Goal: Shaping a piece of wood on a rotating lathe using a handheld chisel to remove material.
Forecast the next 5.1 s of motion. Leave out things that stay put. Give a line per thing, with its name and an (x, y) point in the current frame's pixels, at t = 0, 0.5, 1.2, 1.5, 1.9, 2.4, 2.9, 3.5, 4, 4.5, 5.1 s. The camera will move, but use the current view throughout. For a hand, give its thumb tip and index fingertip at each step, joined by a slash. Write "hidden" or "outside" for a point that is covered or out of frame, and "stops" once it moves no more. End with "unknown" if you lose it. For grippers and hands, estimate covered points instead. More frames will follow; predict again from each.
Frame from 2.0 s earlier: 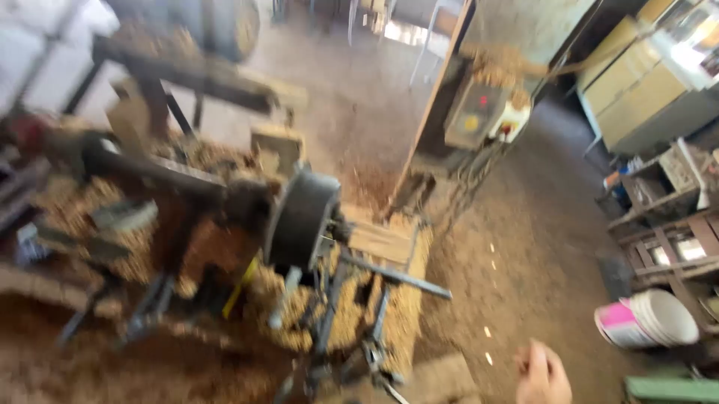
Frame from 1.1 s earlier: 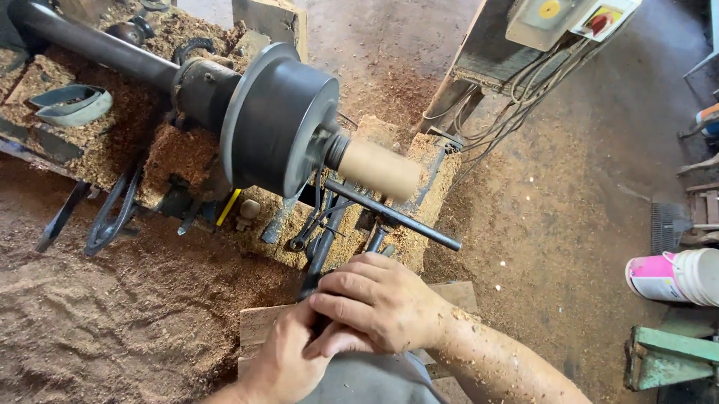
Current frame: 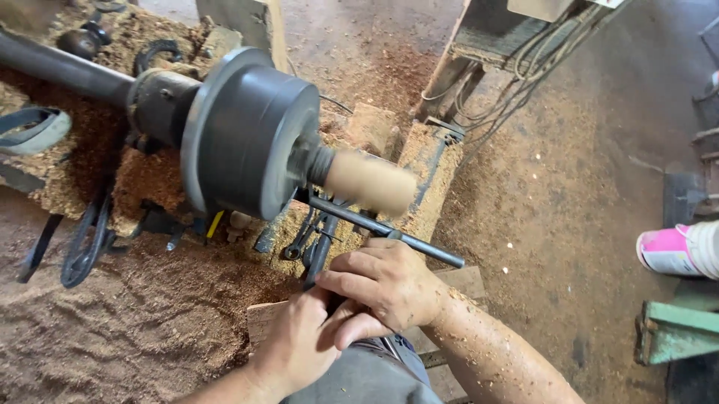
wood-turning chisel with dark handle: (393, 236) (394, 233) (396, 230) (396, 229) (392, 228) (385, 225) (378, 222) (363, 219) (352, 214) (343, 212) (336, 210)
left hand: (357, 303)/(344, 314) (359, 309)/(342, 310) (359, 303)/(341, 304) (359, 305)/(343, 297) (354, 306)/(341, 299) (349, 305)/(337, 295) (342, 307)/(331, 307) (335, 305)/(326, 312) (328, 298)/(311, 283) (315, 299)/(305, 300) (312, 299)/(303, 293)
right hand: (340, 352)/(316, 278) (342, 343)/(318, 275) (345, 337)/(321, 270) (341, 337)/(320, 270) (335, 334)/(318, 268) (325, 331)/(308, 266) (315, 326)/(300, 265) (295, 323)/(283, 263) (280, 320)/(270, 263) (270, 314)/(260, 260) (261, 313)/(252, 261)

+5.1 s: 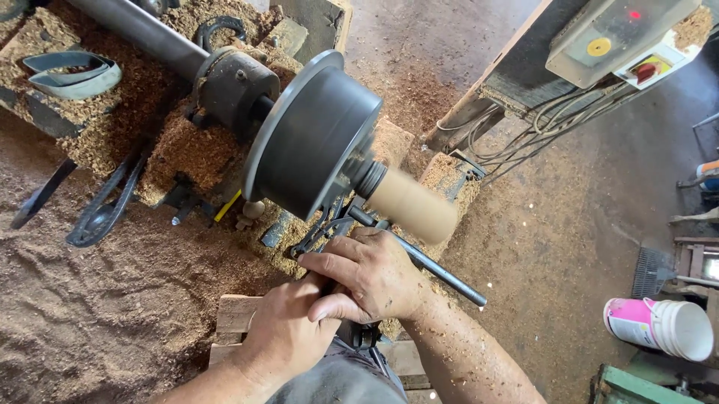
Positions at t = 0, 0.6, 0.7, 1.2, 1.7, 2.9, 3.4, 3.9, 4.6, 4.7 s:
wood-turning chisel with dark handle: (382, 226) (380, 224) (381, 226) (409, 242) (430, 253) (411, 242) (402, 237) (393, 231) (384, 226) (383, 226)
left hand: (331, 307)/(321, 300) (330, 306)/(322, 299) (333, 305)/(321, 301) (354, 316)/(338, 325) (376, 325)/(353, 321) (354, 315)/(336, 323) (349, 316)/(336, 309) (343, 309)/(327, 314) (339, 304)/(331, 306) (340, 305)/(331, 304)
right hand: (314, 318)/(302, 261) (310, 319)/(299, 261) (314, 322)/(301, 261) (347, 339)/(332, 274) (373, 347)/(358, 280) (347, 334)/(335, 271) (337, 329)/(323, 268) (325, 325)/(311, 266) (315, 322)/(299, 264) (312, 322)/(298, 262)

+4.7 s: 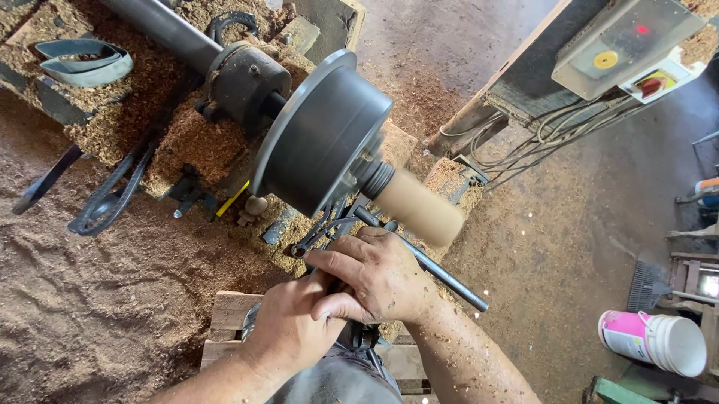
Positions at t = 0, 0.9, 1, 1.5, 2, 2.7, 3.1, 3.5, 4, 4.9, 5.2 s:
wood-turning chisel with dark handle: (390, 227) (418, 253) (427, 259) (436, 256) (431, 252) (439, 258) (435, 255) (430, 252) (442, 259) (433, 251) (430, 250)
left hand: (342, 304)/(333, 303) (357, 323)/(351, 314) (366, 325)/(350, 313) (370, 324)/(367, 319) (362, 322)/(342, 334) (373, 323)/(353, 332) (373, 325)/(357, 310) (366, 324)/(353, 298) (378, 324)/(362, 331) (370, 318)/(352, 312) (365, 323)/(356, 301)
right hand: (319, 319)/(305, 259) (346, 347)/(335, 273) (357, 351)/(344, 275) (374, 350)/(365, 278) (370, 343)/(360, 275) (379, 345)/(367, 276) (376, 341)/(362, 275) (370, 339)/(356, 273) (382, 341)/(368, 275) (374, 334)/(360, 272) (373, 334)/(355, 272)

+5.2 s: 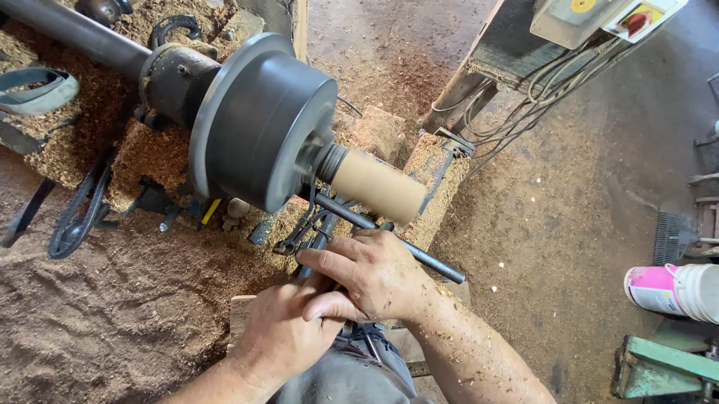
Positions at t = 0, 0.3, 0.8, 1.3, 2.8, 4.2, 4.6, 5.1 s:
wood-turning chisel with dark handle: (386, 227) (399, 233) (395, 229) (385, 225) (355, 214) (343, 210) (354, 214) (365, 218)
left hand: (337, 308)/(326, 288) (347, 306)/(338, 299) (344, 308)/(327, 301) (334, 309)/(329, 285) (320, 291)/(307, 276) (314, 289)/(300, 277) (317, 293)/(305, 279) (321, 290)/(313, 282)
right hand: (312, 318)/(299, 258) (323, 323)/(313, 260) (320, 319)/(310, 258) (309, 316)/(297, 257) (273, 304)/(265, 250) (261, 299)/(254, 249) (273, 299)/(265, 248) (284, 300)/(276, 250)

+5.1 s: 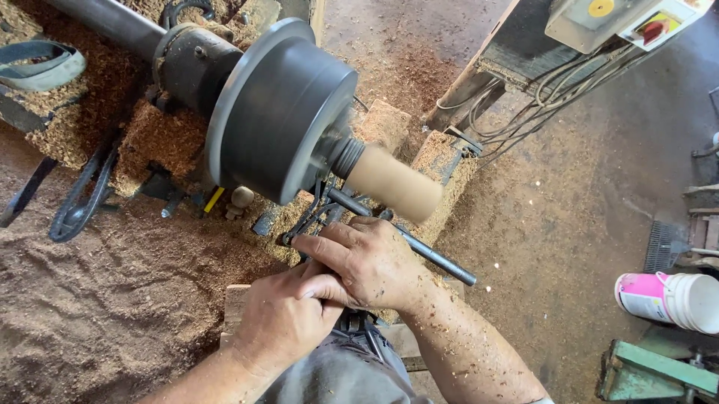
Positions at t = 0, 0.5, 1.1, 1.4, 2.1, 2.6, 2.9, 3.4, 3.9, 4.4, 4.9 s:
wood-turning chisel with dark handle: (385, 215) (393, 218) (400, 223) (404, 225) (415, 231) (414, 231) (386, 218) (390, 218) (396, 219) (400, 221) (407, 226)
left hand: (334, 286)/(327, 278) (339, 291)/(329, 284) (344, 294)/(336, 280) (348, 294)/(343, 288) (354, 295)/(354, 293) (349, 300)/(340, 289) (319, 300)/(340, 289) (323, 289)/(334, 279) (327, 287)/(338, 280) (332, 289)/(339, 278) (339, 288)/(342, 278)
right hand: (306, 297)/(295, 244) (317, 299)/(303, 243) (324, 301)/(312, 246) (329, 303)/(317, 245) (343, 304)/(328, 249) (338, 313)/(329, 252) (313, 305)/(299, 248) (310, 302)/(299, 243) (318, 301)/(305, 243) (320, 302)/(311, 242) (331, 305)/(320, 245)

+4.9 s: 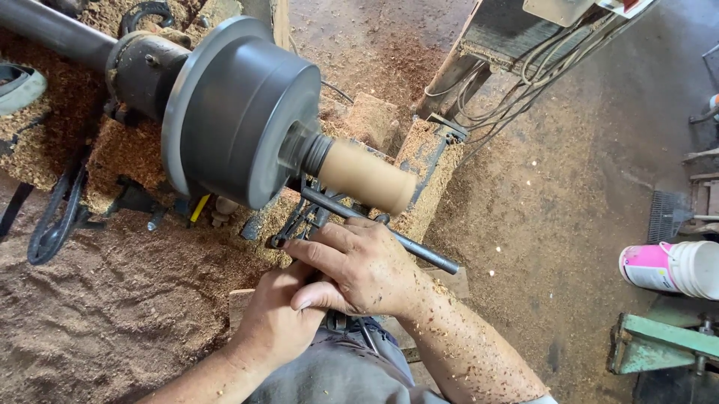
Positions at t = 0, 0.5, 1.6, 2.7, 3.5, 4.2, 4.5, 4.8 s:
wood-turning chisel with dark handle: (381, 220) (388, 223) (359, 212) (377, 218) (390, 224) (387, 221) (375, 217) (363, 212)
left hand: (321, 288)/(324, 277) (326, 289)/(327, 278) (300, 294)/(312, 278) (315, 293)/(326, 275) (327, 293)/(330, 276) (324, 292)/(331, 285) (318, 288)/(327, 272) (311, 288)/(319, 270)
right hand: (299, 308)/(289, 247) (306, 312)/(296, 248) (273, 306)/(265, 249) (294, 306)/(284, 248) (307, 313)/(297, 249) (302, 312)/(293, 249) (289, 310)/(282, 247) (276, 308)/(268, 245)

